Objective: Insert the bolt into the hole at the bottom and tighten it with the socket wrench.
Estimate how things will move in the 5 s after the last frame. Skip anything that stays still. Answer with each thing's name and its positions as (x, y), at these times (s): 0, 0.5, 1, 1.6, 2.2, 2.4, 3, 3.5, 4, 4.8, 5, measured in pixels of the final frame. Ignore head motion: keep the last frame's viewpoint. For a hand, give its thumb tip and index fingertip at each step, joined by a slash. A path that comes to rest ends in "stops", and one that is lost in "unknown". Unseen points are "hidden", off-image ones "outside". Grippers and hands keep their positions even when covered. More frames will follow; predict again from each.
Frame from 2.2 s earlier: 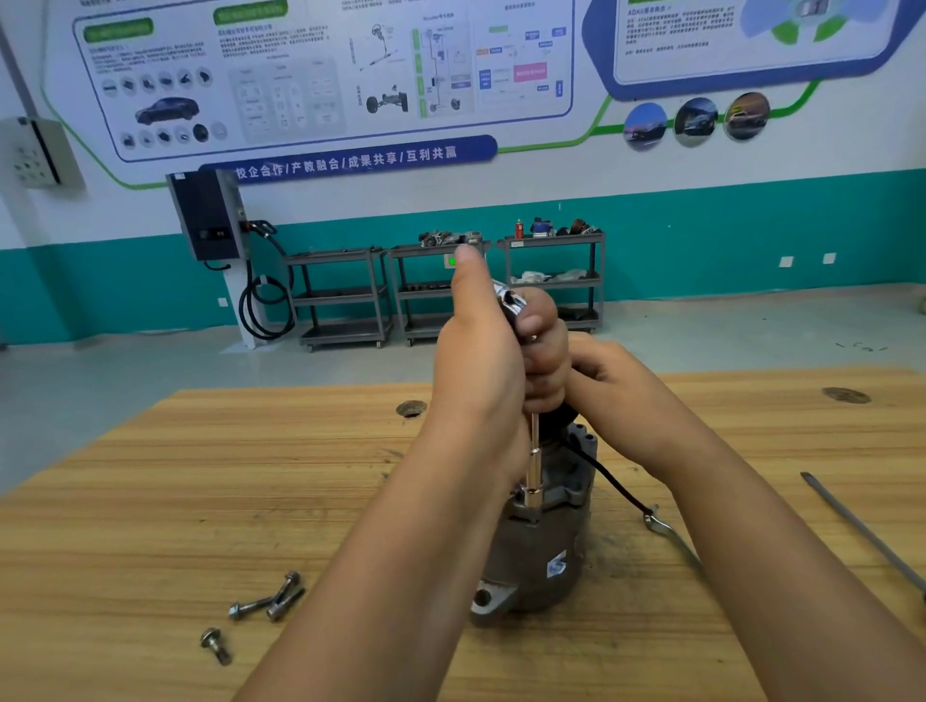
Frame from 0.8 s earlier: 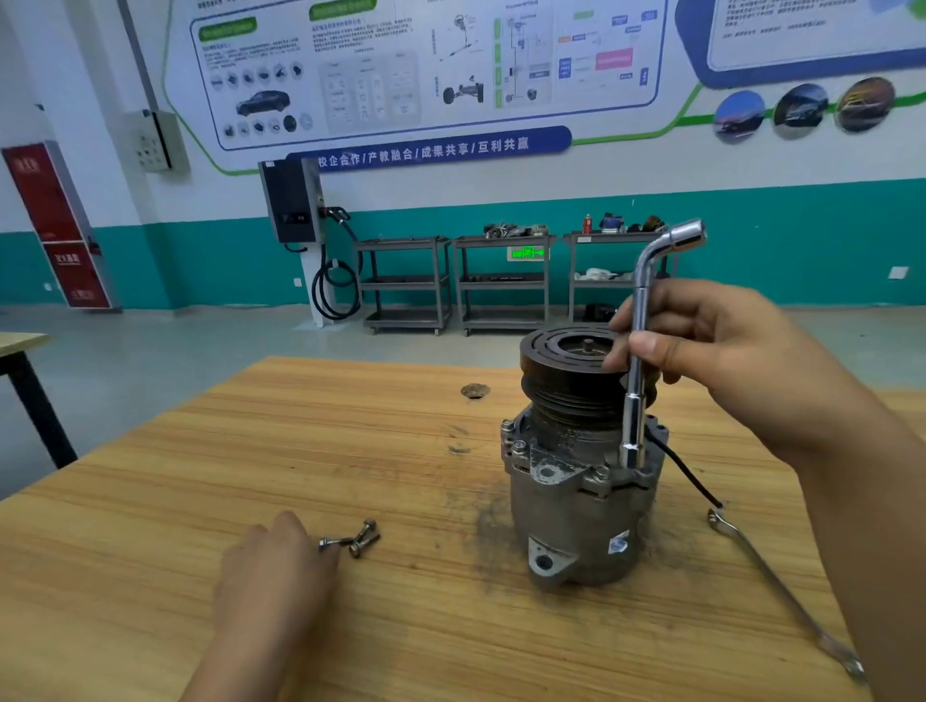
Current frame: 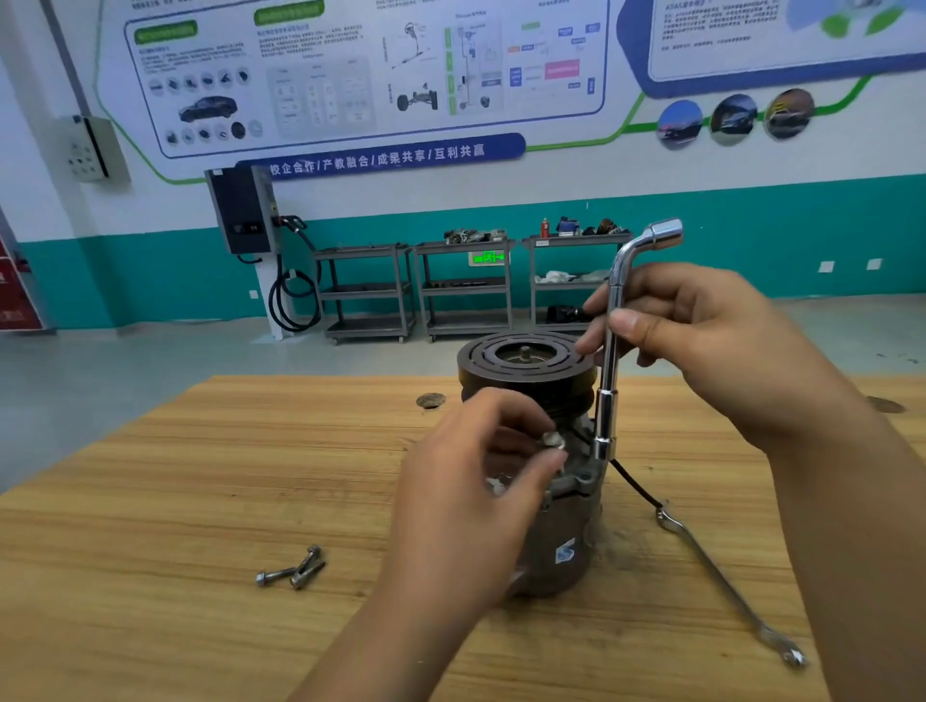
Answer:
L-shaped chrome socket wrench: (612, 342) (627, 343) (602, 356) (589, 360) (587, 365) (592, 364) (583, 368) (589, 367) (589, 368) (585, 369) (576, 370)
steel flange bolt: (553, 441) (592, 446) (589, 462) hidden hidden hidden hidden hidden hidden hidden hidden
left hand: (559, 458)/(563, 425) (590, 453)/(589, 434) (592, 474)/(572, 437) (595, 472)/(576, 445) (557, 469)/(575, 418) (571, 472)/(581, 420) (604, 339)/(600, 309) (556, 368)/(516, 304) (529, 407)/(496, 343) stops
right hand: (602, 311)/(579, 304) (616, 303)/(612, 285) (588, 312)/(595, 294) (572, 342)/(558, 328) (556, 343)/(558, 347) (581, 359)/(565, 353) (540, 376)/(550, 348) (581, 366)/(573, 348) (574, 361)/(565, 350) (557, 369)/(559, 347) (567, 348)/(543, 340)

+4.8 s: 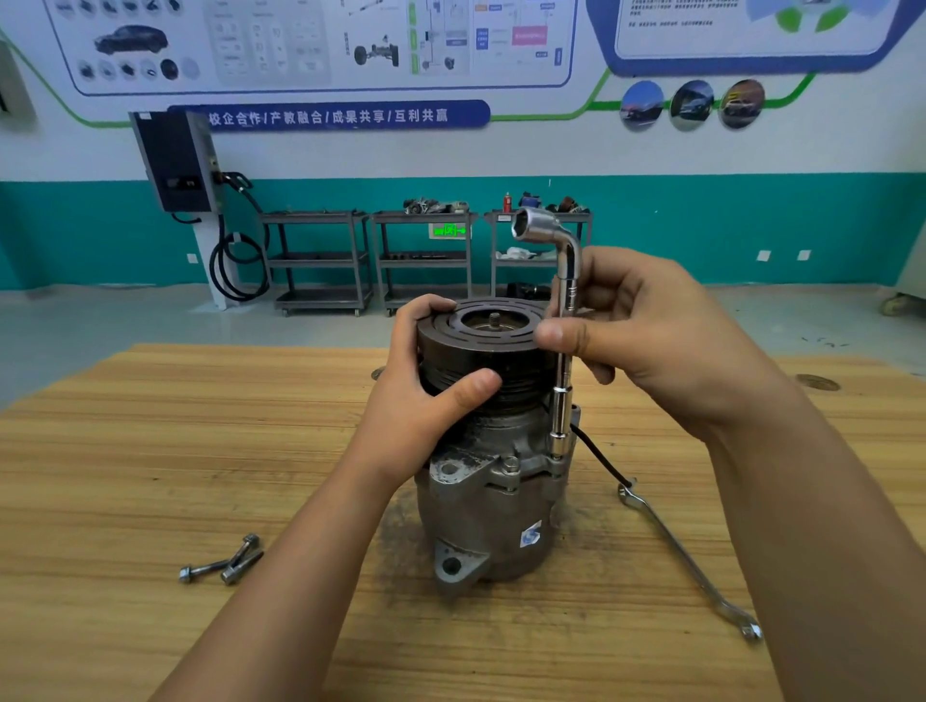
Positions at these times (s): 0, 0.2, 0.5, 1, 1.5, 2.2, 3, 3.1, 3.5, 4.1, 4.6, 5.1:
right hand: (534, 335)/(535, 312) (545, 312)/(519, 302) (539, 314)/(543, 291) (552, 319)/(551, 296) (552, 308)/(564, 288) (554, 313)/(534, 312) (540, 315)/(540, 315) (556, 323)/(531, 320) (533, 326)/(527, 319) (567, 303)/(544, 295) (554, 299)/(547, 288) (556, 312)/(557, 303)

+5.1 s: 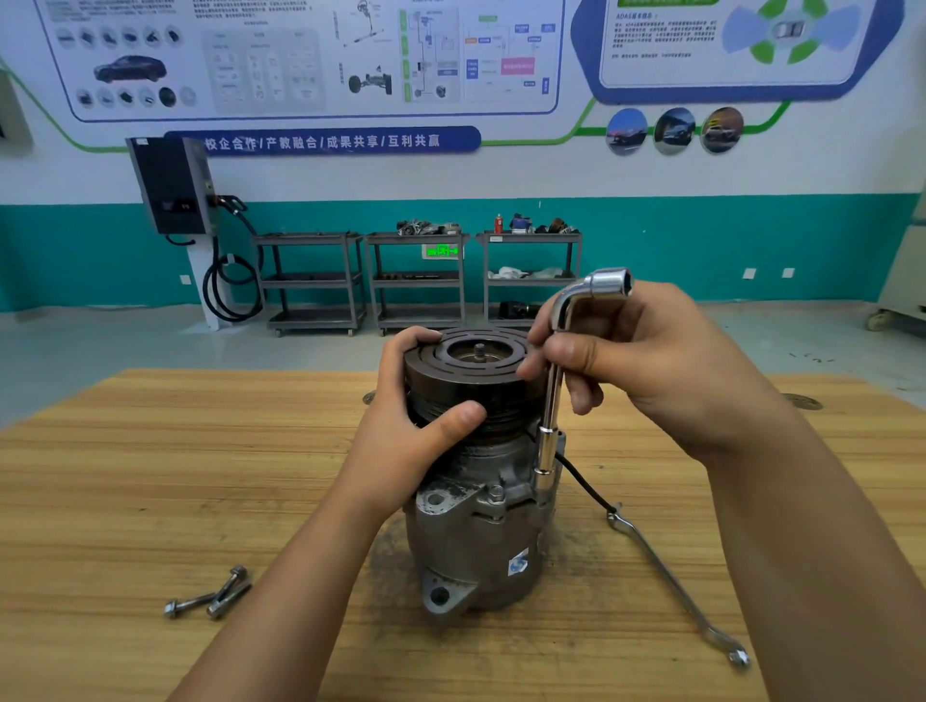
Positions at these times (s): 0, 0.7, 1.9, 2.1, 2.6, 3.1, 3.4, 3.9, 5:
L-shaped chrome socket wrench: (554, 379) (547, 385) (541, 382) (534, 370) (556, 384) (553, 368) (545, 366) (548, 378) (536, 381)
right hand: (536, 346)/(536, 339) (631, 263)/(527, 340) (484, 256)/(497, 309) (470, 266)/(470, 281) (552, 240)/(535, 268) (558, 283)/(520, 256) (533, 304)/(538, 269) (532, 263)/(564, 305) (582, 257)/(518, 329)

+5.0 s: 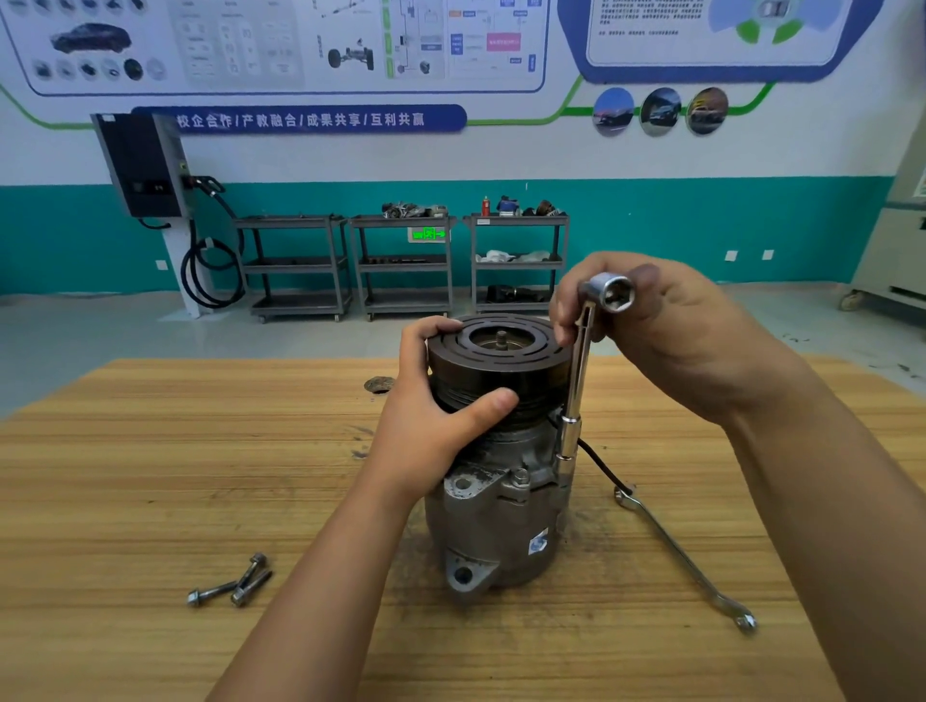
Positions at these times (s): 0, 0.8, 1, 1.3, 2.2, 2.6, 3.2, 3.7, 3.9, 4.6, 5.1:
L-shaped chrome socket wrench: (579, 369) (575, 372) (576, 361) (578, 362) (592, 311) (559, 342) (571, 356) (596, 352) (599, 352) (618, 347) (607, 331)
steel flange bolt: (252, 588) (252, 588) (252, 588) (252, 588) (252, 588) (254, 589) (258, 591) (269, 592) (307, 567) (445, 503) (553, 454)
left hand: (515, 396)/(466, 327) (517, 400)/(467, 329) (514, 398)/(467, 329) (450, 406)/(361, 343) (449, 480)/(435, 444) (422, 475)/(425, 439) (270, 569)/(238, 566) (274, 570)/(254, 577) (311, 546)/(292, 562) (546, 445)/(551, 425) (556, 461)/(557, 430)
right hand: (634, 248)/(555, 317) (539, 220)/(600, 292) (536, 261)/(583, 333) (539, 290)/(567, 340) (570, 223)/(569, 290) (524, 280)/(535, 320) (528, 308)/(543, 336) (559, 302)/(571, 332) (561, 301)/(572, 329) (579, 293)/(587, 327) (599, 263)/(587, 276)

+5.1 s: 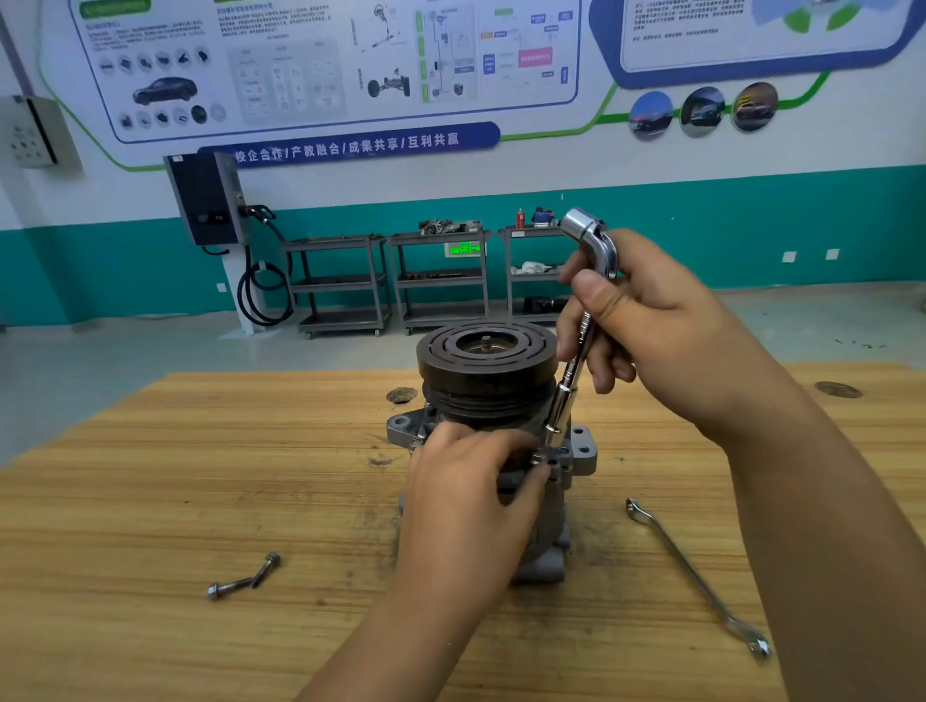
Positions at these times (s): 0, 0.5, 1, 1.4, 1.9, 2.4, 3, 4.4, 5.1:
L-shaped chrome socket wrench: (583, 336) (545, 346) (546, 349) (537, 350) (537, 350) (545, 348) (530, 349) (528, 350) (544, 354)
left hand: (546, 468)/(545, 437) (545, 467)/(526, 438) (542, 466)/(528, 434) (541, 466)/(527, 434) (540, 464)/(530, 434) (549, 454)/(531, 425) (564, 454)/(542, 420) (535, 447)/(538, 416) (535, 447)/(538, 421)
right hand: (573, 269)/(560, 283) (546, 304)/(510, 285) (531, 318)/(526, 314) (501, 326)/(521, 302) (531, 332)/(516, 328) (498, 334)/(521, 334) (494, 332)/(518, 329) (515, 353)/(511, 343) (533, 325)/(522, 328)

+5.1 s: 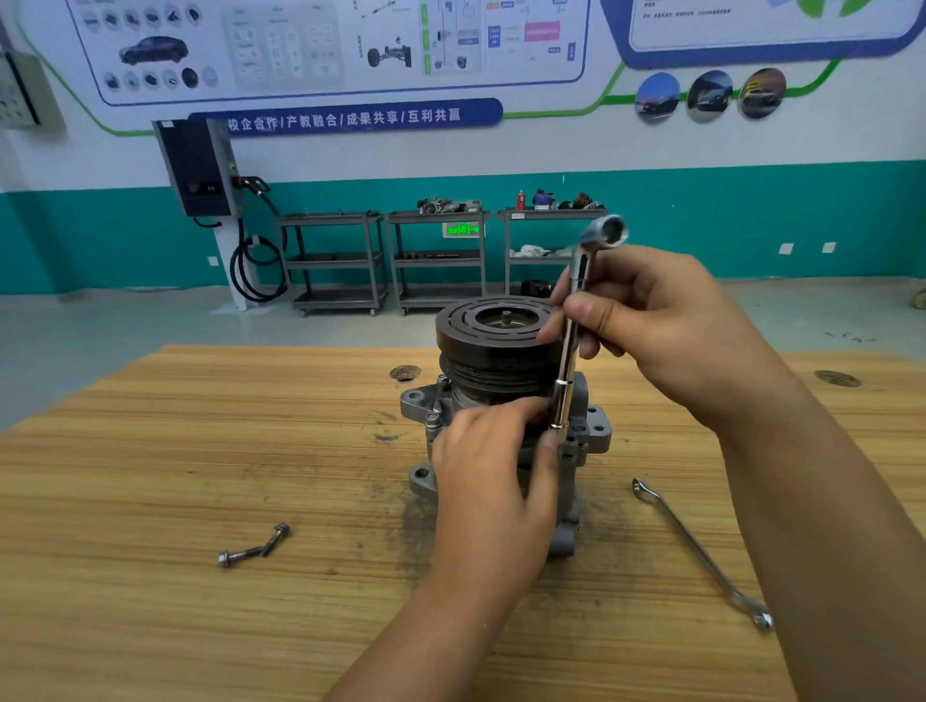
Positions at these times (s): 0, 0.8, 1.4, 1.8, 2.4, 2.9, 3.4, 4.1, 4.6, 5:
left hand: (557, 423)/(559, 398) (565, 427)/(557, 395) (557, 430)/(555, 404) (567, 430)/(555, 396) (562, 424)/(554, 401) (575, 423)/(558, 401) (576, 422)/(556, 400) (572, 424)/(561, 400) (586, 425)/(562, 396) (568, 423)/(558, 396)
right hand: (560, 300)/(551, 302) (535, 328)/(537, 318) (549, 314)/(546, 308) (558, 303)/(540, 287) (552, 306)/(534, 291) (538, 310)/(536, 280) (535, 319)/(554, 307) (546, 314)/(548, 292) (529, 317)/(563, 298) (558, 316)/(542, 304)

